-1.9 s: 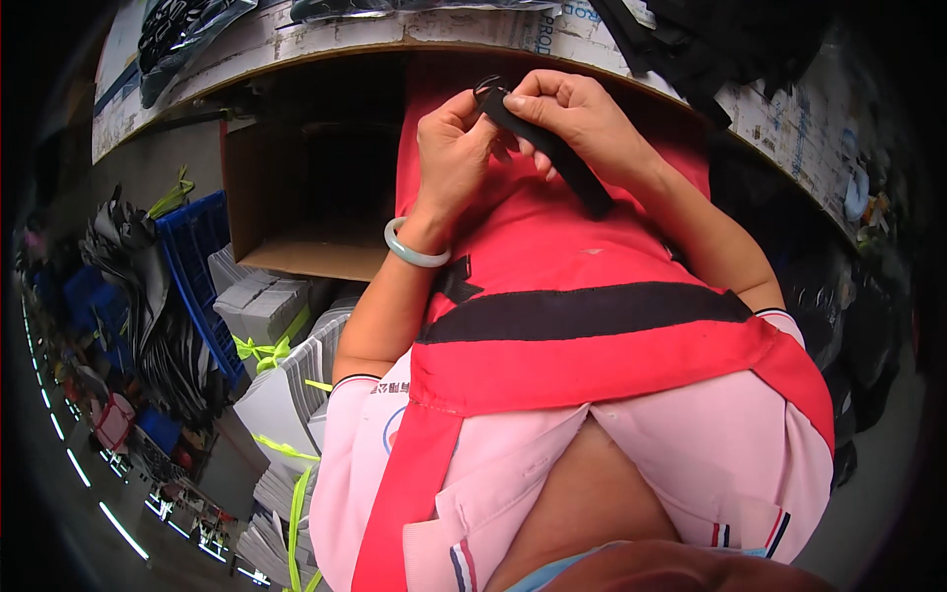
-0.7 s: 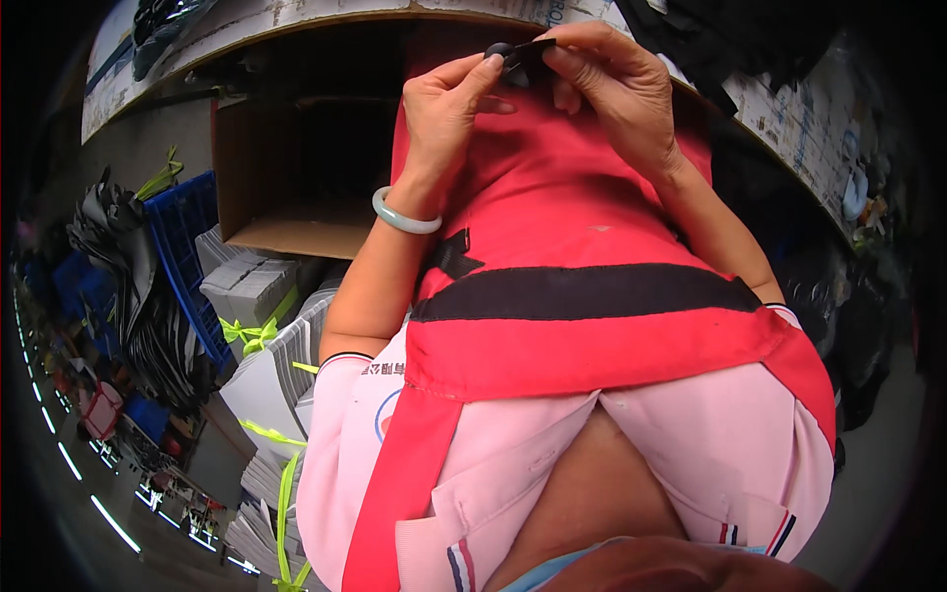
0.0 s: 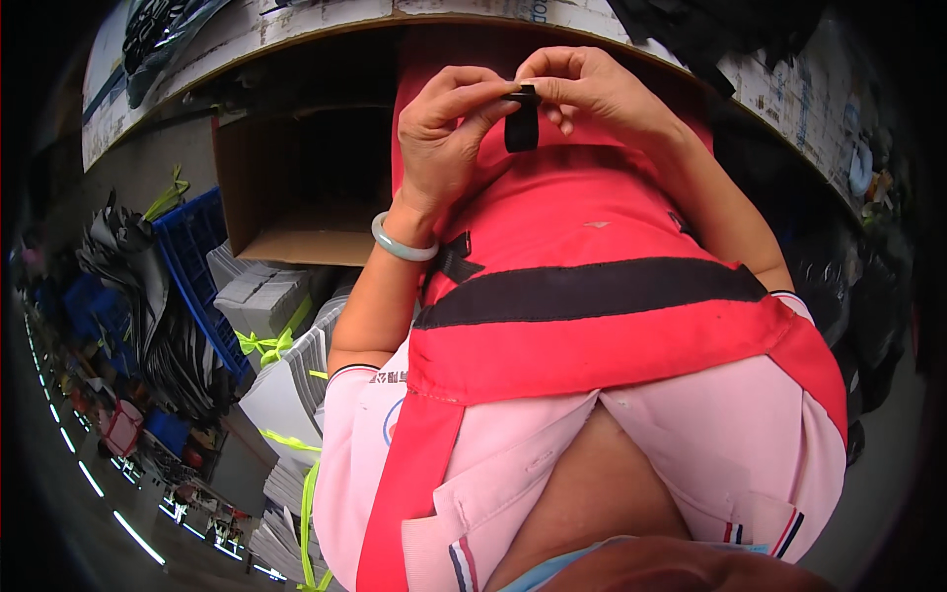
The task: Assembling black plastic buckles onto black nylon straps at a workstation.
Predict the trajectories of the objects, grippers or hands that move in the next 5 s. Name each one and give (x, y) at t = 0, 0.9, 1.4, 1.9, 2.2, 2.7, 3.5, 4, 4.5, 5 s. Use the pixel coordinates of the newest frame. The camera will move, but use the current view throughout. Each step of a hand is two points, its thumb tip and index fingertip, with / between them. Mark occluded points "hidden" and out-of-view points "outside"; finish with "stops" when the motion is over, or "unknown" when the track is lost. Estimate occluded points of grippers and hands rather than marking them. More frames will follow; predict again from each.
black nylon strap: (521, 126) (496, 104) hidden hidden hidden hidden hidden hidden hidden hidden
black plastic buckle: (519, 95) (487, 132) hidden hidden hidden hidden hidden hidden hidden hidden
handful of black plastic buckles: hidden hidden hidden hidden outside (493, 73) (508, 117) (509, 123) (514, 97) (493, 86)
black plastic buckle: hidden hidden hidden hidden hidden (551, 9) (525, 70) (535, 81) (544, 48) (526, 31)
black nylon strap: hidden hidden hidden hidden hidden hidden hidden hidden outside (595, 98)
left hand: (504, 106)/(508, 87) (468, 144)/(472, 127) outside outside outside (522, 32)/(532, 33) (516, 78)/(527, 86) (521, 85)/(530, 94) (541, 58)/(544, 68) (528, 51)/(522, 46)
right hand: (525, 77)/(518, 89) (506, 80)/(503, 69) (497, 135)/(487, 125) (506, 124)/(495, 118) (510, 118)/(499, 113) (561, 17)/(549, 19) (607, 3)/outside outside outside (573, 49)/(564, 64)

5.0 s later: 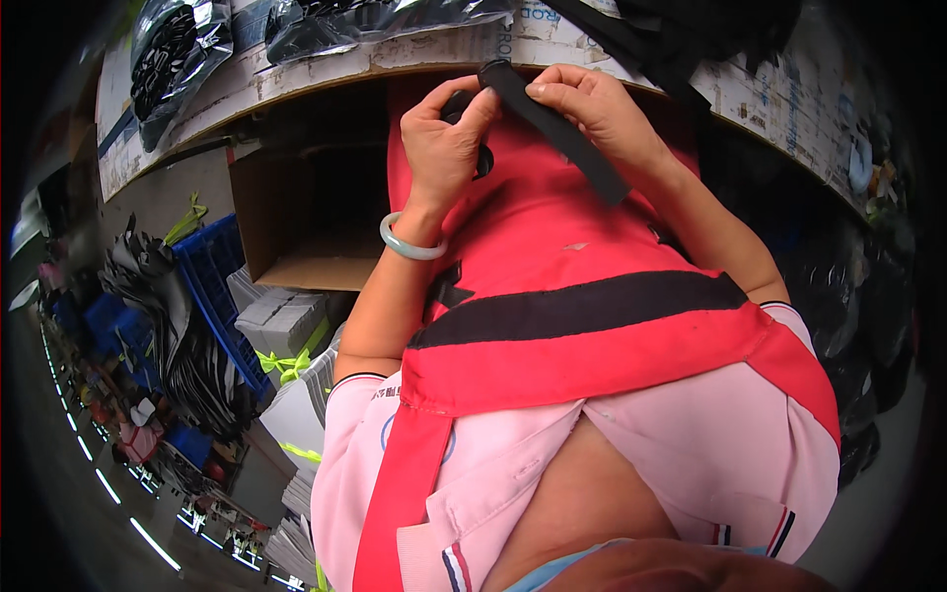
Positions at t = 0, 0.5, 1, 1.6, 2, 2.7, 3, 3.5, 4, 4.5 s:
handful of black plastic buckles: (468, 130) (471, 150) (469, 144) (471, 151) (460, 180) (322, 245) (404, 163) (442, 162) (454, 148) (449, 139)
black plastic buckle: (494, 73) (513, 99) (495, 90) (504, 100) (515, 157) hidden hidden hidden hidden hidden
black nylon strap: (562, 135) (555, 138) (512, 118) (516, 127) (510, 139) hidden hidden hidden hidden hidden
black plastic buckle: hidden hidden hidden hidden hidden hidden hidden (461, 130) (491, 129) (481, 107)
left hand: (496, 94)/(493, 87) (491, 104)/(500, 93) (487, 98)/(487, 89) (492, 113)/(491, 102) (500, 165)/(506, 149) (337, 206)/(337, 191) (412, 134)/(412, 126) (471, 148)/(476, 133) (488, 139)/(492, 135) (485, 126)/(485, 121)
right hand: (537, 89)/(531, 103) (528, 86)/(513, 82) (526, 113)/(544, 126) (516, 111)/(529, 127) (521, 114)/(519, 118) (495, 133)/(493, 134) (439, 202)/(452, 209) (473, 136)/(479, 154) outside (518, 121)/(524, 132)

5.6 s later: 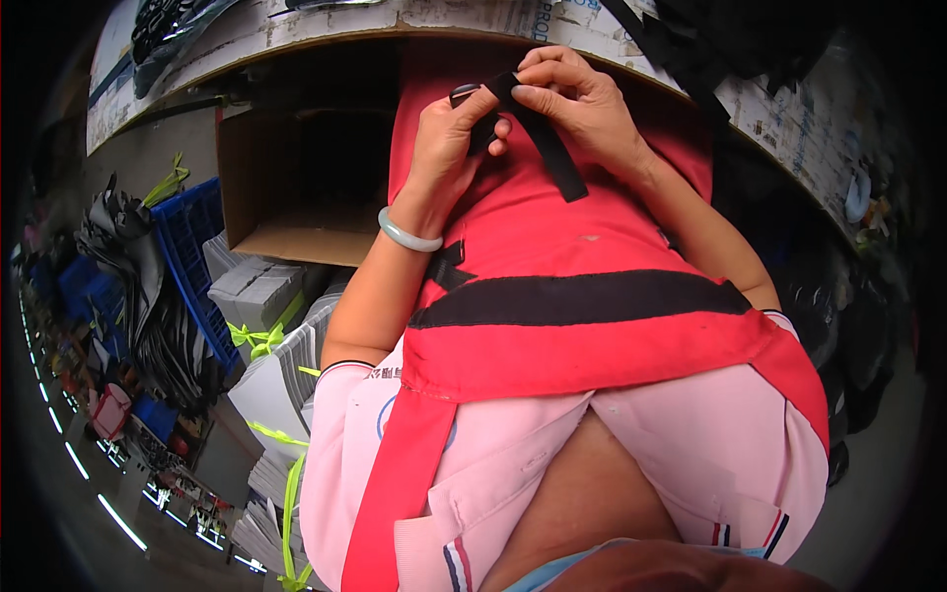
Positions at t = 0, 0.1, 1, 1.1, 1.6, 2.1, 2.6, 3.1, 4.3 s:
handful of black plastic buckles: (476, 121) (474, 111) (472, 143) (470, 145) (376, 199) (291, 166) (351, 160) (432, 162) hidden
black plastic buckle: (500, 83) (509, 82) (528, 131) (528, 135) (488, 182) hidden hidden hidden hidden
black nylon strap: (546, 141) (526, 82) (526, 116) (526, 119) (487, 150) hidden hidden hidden hidden
black plastic buckle: hidden hidden hidden hidden hidden hidden hidden (479, 101) (503, 61)
left hand: (489, 83)/(508, 95) (490, 76)/(507, 83) (511, 136)/(516, 120) (514, 141)/(517, 123) (413, 190)/(416, 185) (304, 136)/(308, 131) (365, 139)/(374, 138) (430, 113)/(469, 126) (500, 83)/(501, 73)
right hand: (526, 86)/(521, 77) (535, 86)/(536, 79) (542, 88)/(534, 92) (543, 89)/(536, 94) (505, 114)/(505, 105) (399, 211)/(377, 205) (431, 133)/(420, 122) (494, 98)/(481, 94) (538, 77)/(537, 101)

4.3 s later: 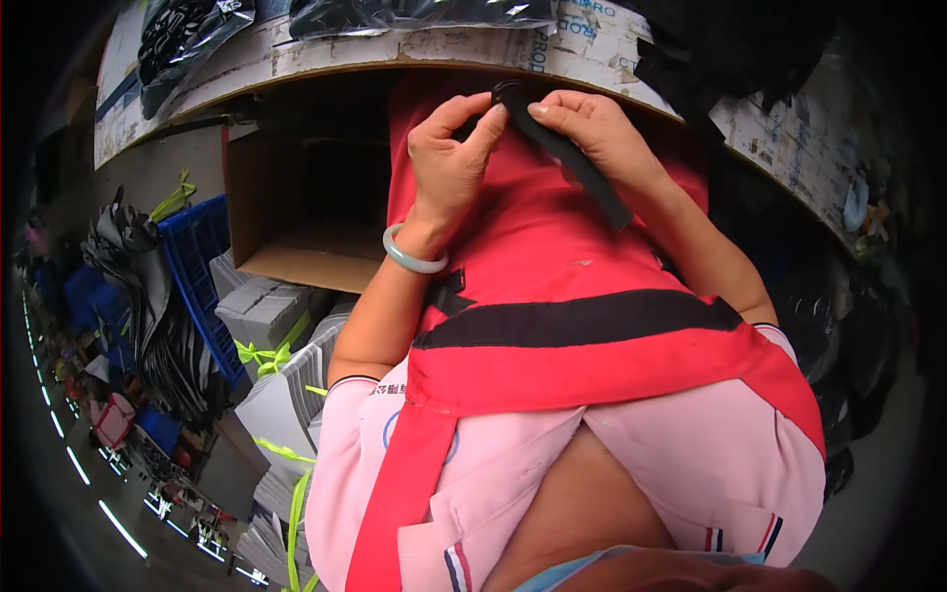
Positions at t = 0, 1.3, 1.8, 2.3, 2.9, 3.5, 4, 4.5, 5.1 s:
black plastic buckle: (505, 92) (516, 119) (530, 167) (499, 181) hidden hidden hidden hidden hidden
black nylon strap: (574, 160) (519, 142) (525, 146) (495, 150) hidden hidden hidden hidden hidden
black plastic buckle: hidden hidden hidden hidden hidden (505, 136) (508, 125) (511, 99) (502, 101)
left hand: (502, 114)/(503, 103) (498, 129)/(505, 113) (508, 177)/(524, 163) (486, 191)/(491, 177) (492, 196)/(448, 102) (504, 144)/(514, 147) (497, 125)/(505, 136) (504, 112)/(513, 111) (496, 126)/(492, 110)
right hand: (538, 109)/(537, 132) (535, 105)/(534, 120) (542, 117)/(531, 118) (505, 121)/(515, 107) (463, 172)/(462, 167) (517, 131)/(517, 141) (619, 2)/outside (550, 106)/(537, 93) (524, 114)/(521, 130)

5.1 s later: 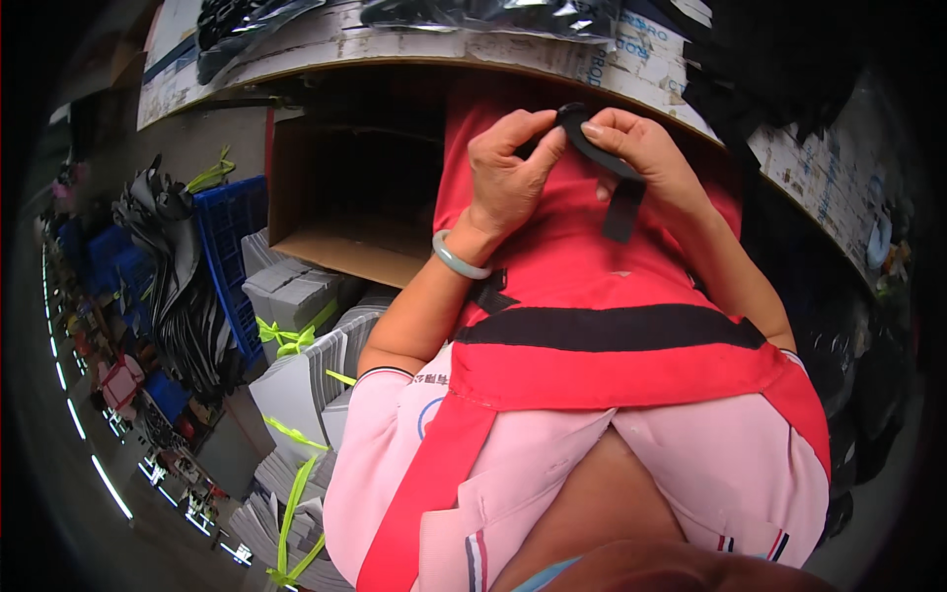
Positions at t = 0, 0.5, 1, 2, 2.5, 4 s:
black plastic buckle: (571, 114) (593, 122) (558, 105) (580, 171) (578, 186) hidden
black nylon strap: (620, 172) (611, 148) (580, 134) (574, 192) (573, 169) hidden
left hand: (564, 136)/(561, 121) (576, 136)/(577, 115) (551, 107)/(564, 113) (561, 176)/(574, 162) (559, 190)/(572, 176) (523, 126)/(554, 136)
right hand: (592, 128)/(586, 143) (612, 105)/(599, 113) (605, 130)/(596, 117) (591, 156)/(585, 166) (583, 154)/(587, 143) (570, 151)/(551, 135)

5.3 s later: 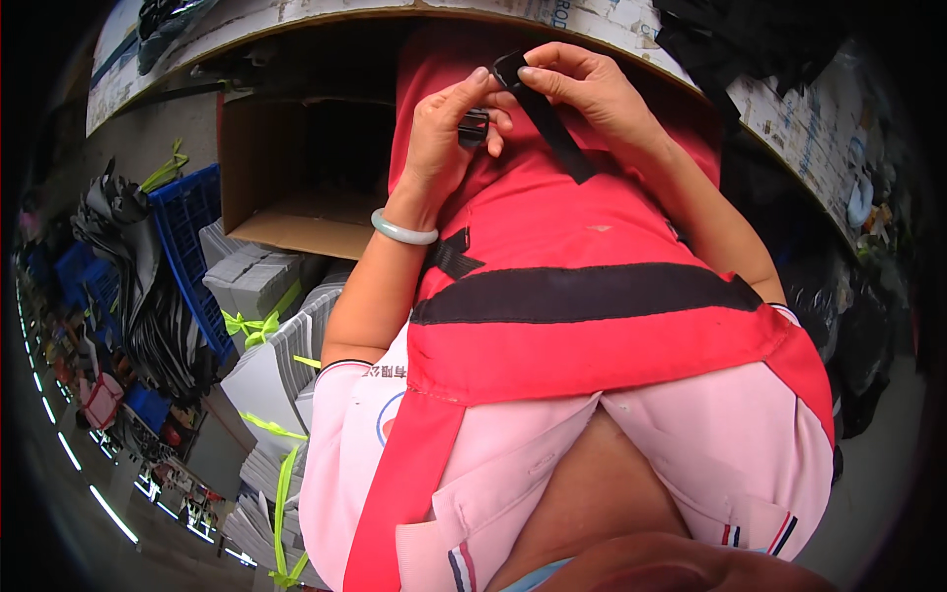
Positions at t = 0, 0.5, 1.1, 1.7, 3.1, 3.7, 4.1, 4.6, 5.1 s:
black plastic buckle: (506, 70) (510, 62) (521, 110) (450, 161) hidden hidden hidden hidden hidden
black nylon strap: (550, 126) (528, 98) (518, 124) (466, 132) hidden hidden hidden hidden hidden
black plastic buckle: hidden hidden hidden hidden (504, 80) (499, 81) (504, 70) (523, 114) (499, 153)
black nylon strap: hidden hidden hidden hidden (581, 130) (552, 139) (528, 103) (518, 134) (501, 119)
left hand: (488, 79)/(509, 78) (500, 75)/(502, 61) (499, 115)/(512, 100) (432, 158)/(442, 144) (508, 102)/(516, 84) (483, 84)/(505, 83) (496, 83)/(497, 69) (508, 125)/(512, 108) (481, 159)/(486, 144)
right hand: (529, 70)/(516, 68) (533, 90)/(537, 97) (538, 88)/(532, 94) (510, 109)/(513, 98) (526, 71)/(518, 90) (516, 88)/(507, 79) (536, 90)/(540, 93) (533, 100)/(530, 109) (512, 97)/(519, 78)

